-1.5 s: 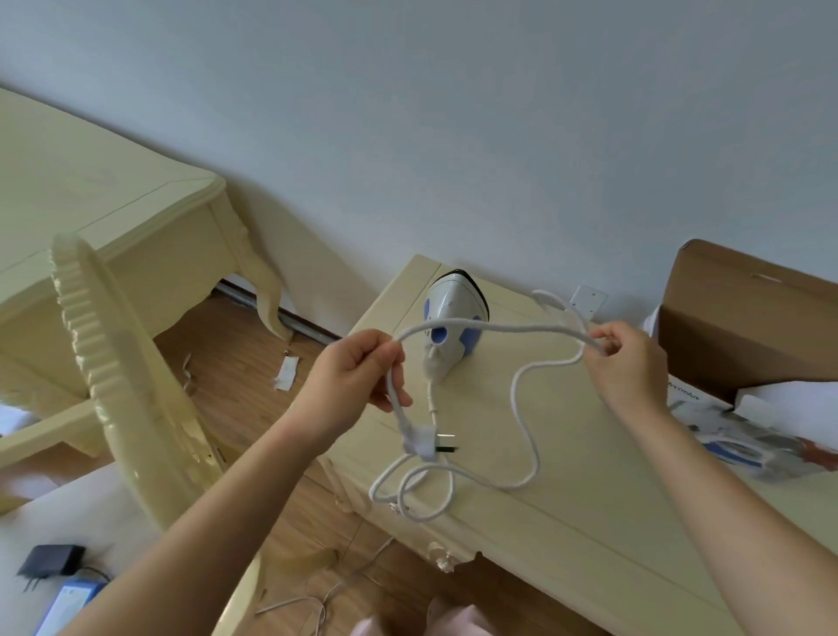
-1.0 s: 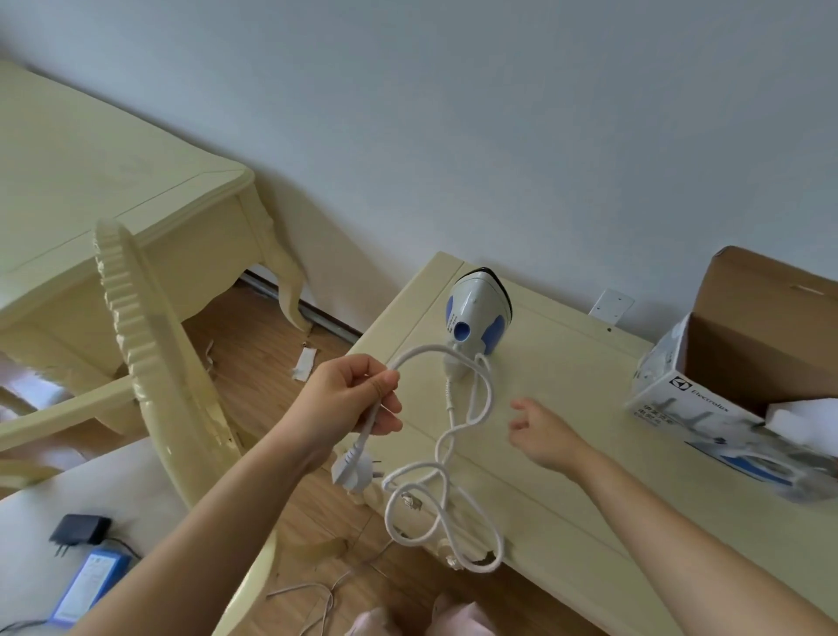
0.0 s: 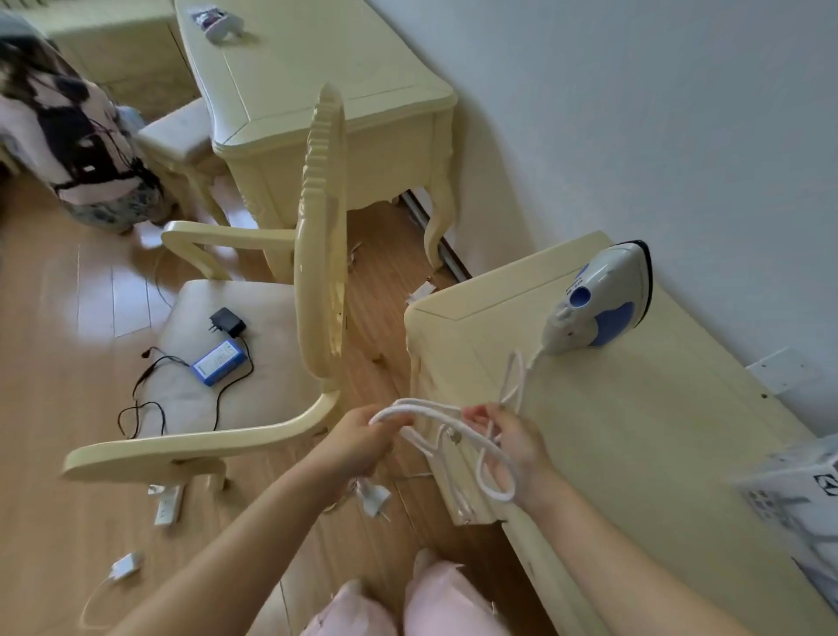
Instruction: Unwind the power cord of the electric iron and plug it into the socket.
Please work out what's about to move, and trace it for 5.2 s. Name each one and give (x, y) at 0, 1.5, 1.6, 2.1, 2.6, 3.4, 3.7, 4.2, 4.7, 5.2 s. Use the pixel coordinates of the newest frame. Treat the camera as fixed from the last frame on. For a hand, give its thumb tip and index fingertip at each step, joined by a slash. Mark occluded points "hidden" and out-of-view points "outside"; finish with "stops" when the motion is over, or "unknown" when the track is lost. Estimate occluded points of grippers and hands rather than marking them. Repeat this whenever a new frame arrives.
white iron power cord with plug: (452, 426) (259, 571) (255, 559) (250, 547) (328, 456) (131, 467) (112, 481) outside outside outside
left hand: (405, 409)/(413, 425) (169, 537)/(177, 545) (159, 528)/(163, 540) (180, 540)/(165, 493) (330, 475)/(332, 493) (74, 540)/(61, 557) (57, 546)/(60, 568) outside outside outside
right hand: (479, 406)/(472, 414) (432, 462)/(430, 463) (440, 496)/(425, 481) (365, 501)/(368, 484) (344, 429)/(350, 440) (174, 426)/(188, 436) (211, 453)/(185, 406) outside outside outside

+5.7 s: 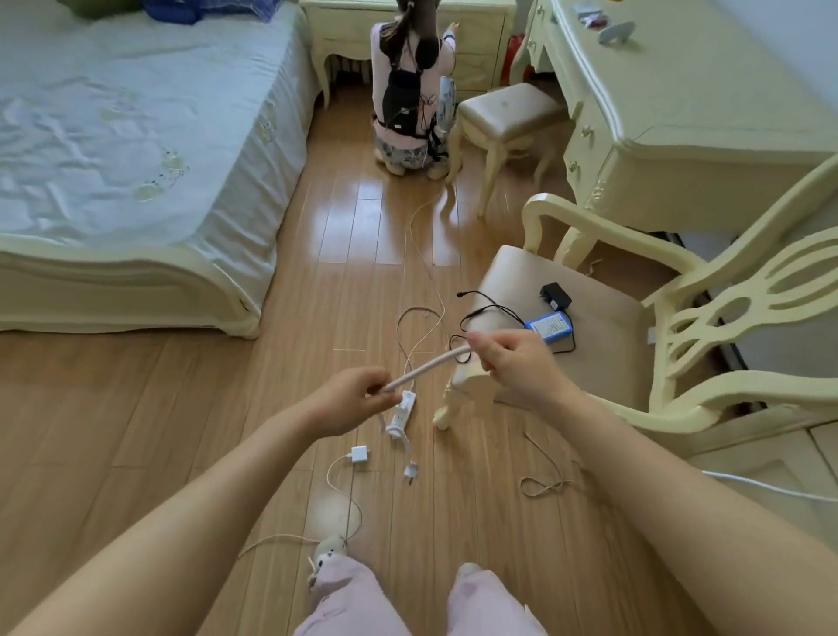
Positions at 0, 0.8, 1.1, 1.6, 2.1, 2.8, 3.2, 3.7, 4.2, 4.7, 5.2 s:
white iron power cord with plug: (429, 365) (281, 383) (317, 466) (357, 403) (383, 444) (445, 436) stops
left hand: (400, 396)/(392, 405) (297, 398)/(311, 428) (318, 400)/(319, 399) (339, 433)/(340, 428) (359, 460)/(373, 452) (385, 443)/(385, 427) (388, 438)/(390, 424) (391, 430)/(391, 421) stops
right hand: (464, 330)/(479, 369) (301, 363)/(299, 373) (355, 449)/(349, 448) (359, 341)/(363, 362) (377, 373)/(381, 382) (402, 423)/(403, 419) (400, 419)/(403, 418) (398, 420)/(401, 418) (398, 424)/(400, 425) stops

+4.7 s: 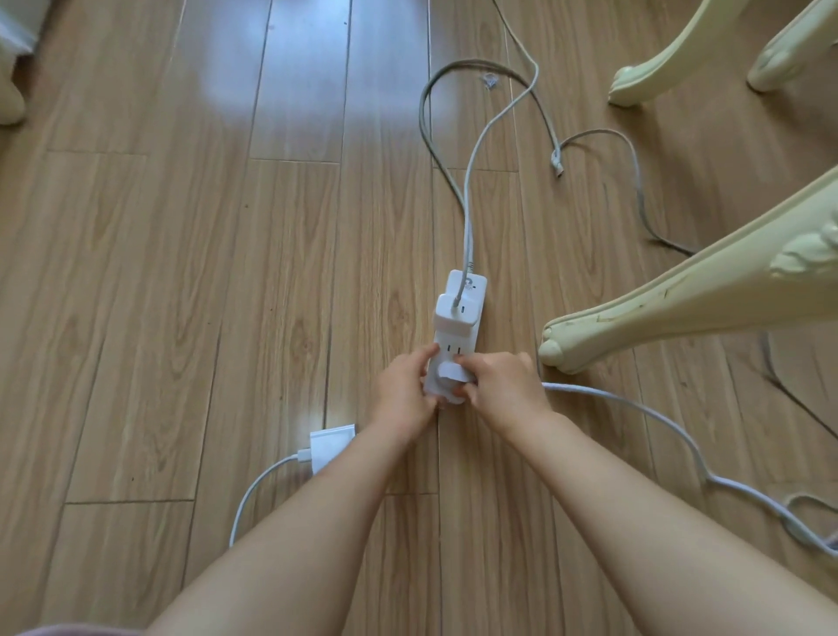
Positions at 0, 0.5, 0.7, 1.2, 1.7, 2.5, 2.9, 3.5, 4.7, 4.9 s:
white iron power cord with plug: (635, 405) (626, 408) (626, 406) (654, 455) (638, 474) (645, 485) (645, 485) (609, 449) outside outside
white power strip: (456, 336) (458, 331) (457, 331) (448, 369) (452, 384) (457, 391) (465, 387) (451, 378) hidden hidden
left hand: (442, 393)/(435, 340) (445, 387)/(434, 353) (442, 388)/(432, 370) (441, 330)/(469, 371) (455, 365)/(454, 351) (443, 392)/(450, 378) (445, 392)/(464, 376) (426, 429)/(409, 363) unknown
right hand: (462, 374)/(457, 364) (452, 375)/(456, 366) (450, 373)/(453, 367) (479, 398)/(468, 375) (471, 429)/(479, 413) (487, 426)/(485, 405) (482, 416)/(484, 405) (438, 425)/(438, 410) unknown

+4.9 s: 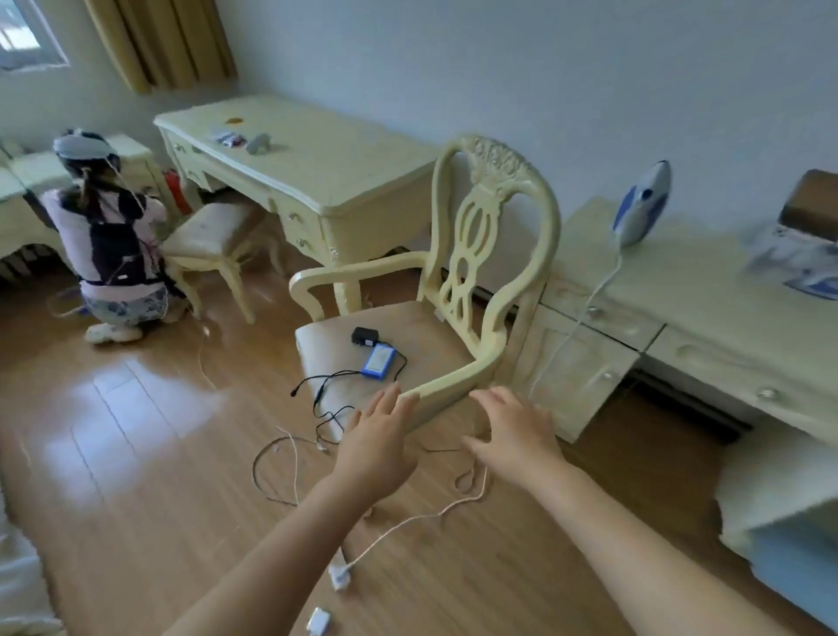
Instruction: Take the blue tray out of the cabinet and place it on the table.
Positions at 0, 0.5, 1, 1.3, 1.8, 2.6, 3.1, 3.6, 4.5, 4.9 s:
blue plastic tray: (801, 564) (801, 564) (801, 564) (801, 564) (801, 564) (801, 564) (801, 564) (829, 570) outside outside
left hand: (413, 445)/(419, 384) (661, 360)/(663, 298) (779, 300)/(791, 256) outside outside outside (782, 585)/(787, 584) (775, 568)/(782, 562) outside outside
right hand: (456, 428)/(469, 382) (729, 359)/(744, 316) (828, 311)/outside outside outside outside (813, 598)/(816, 616) (798, 594)/(796, 592) outside outside

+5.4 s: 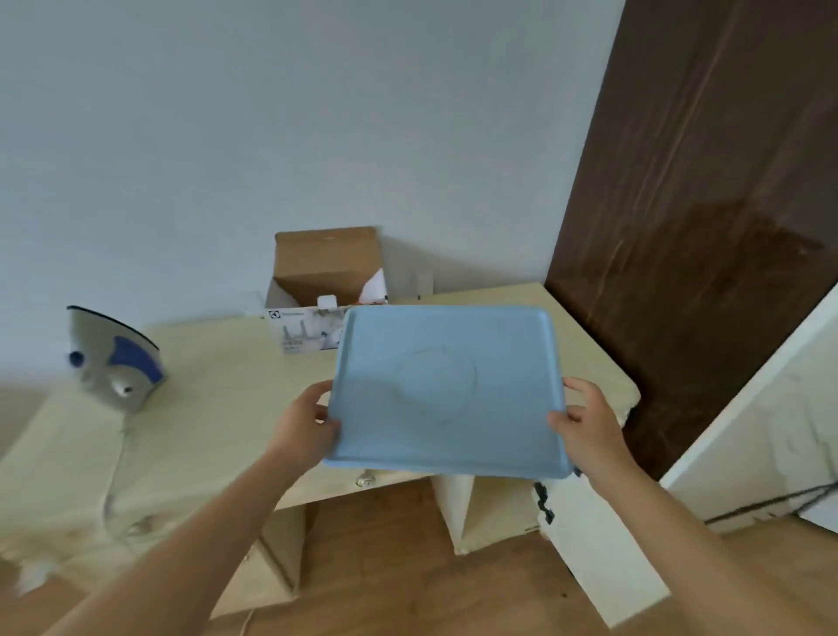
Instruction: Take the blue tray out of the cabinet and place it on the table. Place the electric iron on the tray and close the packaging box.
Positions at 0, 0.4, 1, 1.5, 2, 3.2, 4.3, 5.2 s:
white and blue electric iron: (115, 361) (115, 361) (115, 361) (115, 361) (111, 360) (25, 378) (79, 360) (76, 351)
blue plastic tray: (448, 389) (318, 346) (229, 409) (221, 409) (221, 409) (121, 412) (119, 384) (119, 384)
left hand: (329, 423)/(339, 380) (214, 408)/(210, 378) (138, 476)/(148, 462) (157, 452)/(144, 462) (100, 365)/(76, 368) (1, 388)/outside (77, 363)/(47, 366) (78, 352)/(45, 356)
right hand: (549, 409)/(553, 379) (380, 350)/(395, 316) (291, 421)/(284, 367) (265, 433)/(281, 375) (217, 459)/(229, 406) (100, 496)/(127, 442) (117, 440)/(133, 380) (126, 421)/(140, 377)

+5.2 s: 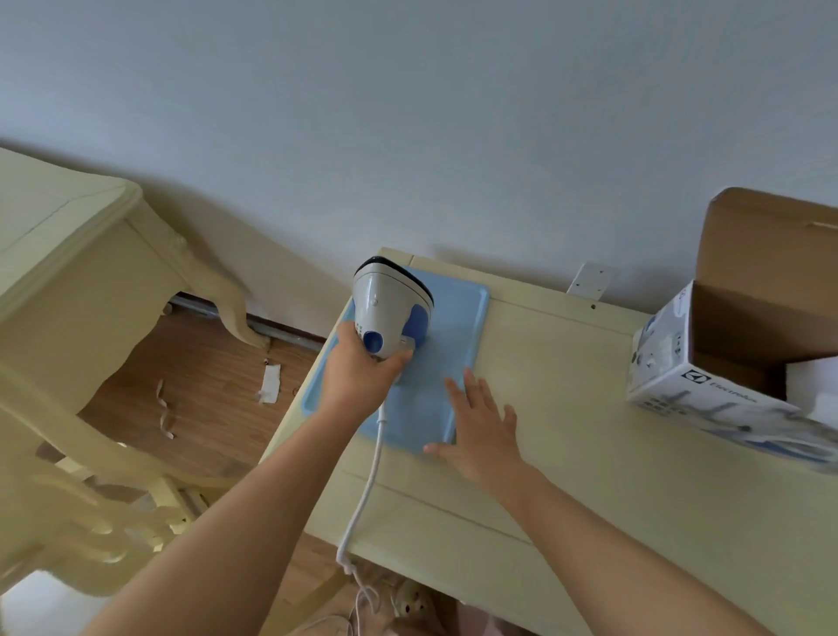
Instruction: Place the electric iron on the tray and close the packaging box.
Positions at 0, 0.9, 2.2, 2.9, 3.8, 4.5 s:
white and blue electric iron: (390, 309) (392, 336) stops
cardboard iron packaging box: (746, 354) (746, 354) (723, 365) (755, 389) (786, 385) outside
left hand: (408, 341)/(371, 332) (635, 321)/(622, 252) (743, 343)/(694, 301) (832, 357)/(731, 293) (781, 404)/(737, 313) outside
right hand: (427, 441)/(448, 370) (763, 329)/(755, 320) outside outside outside outside

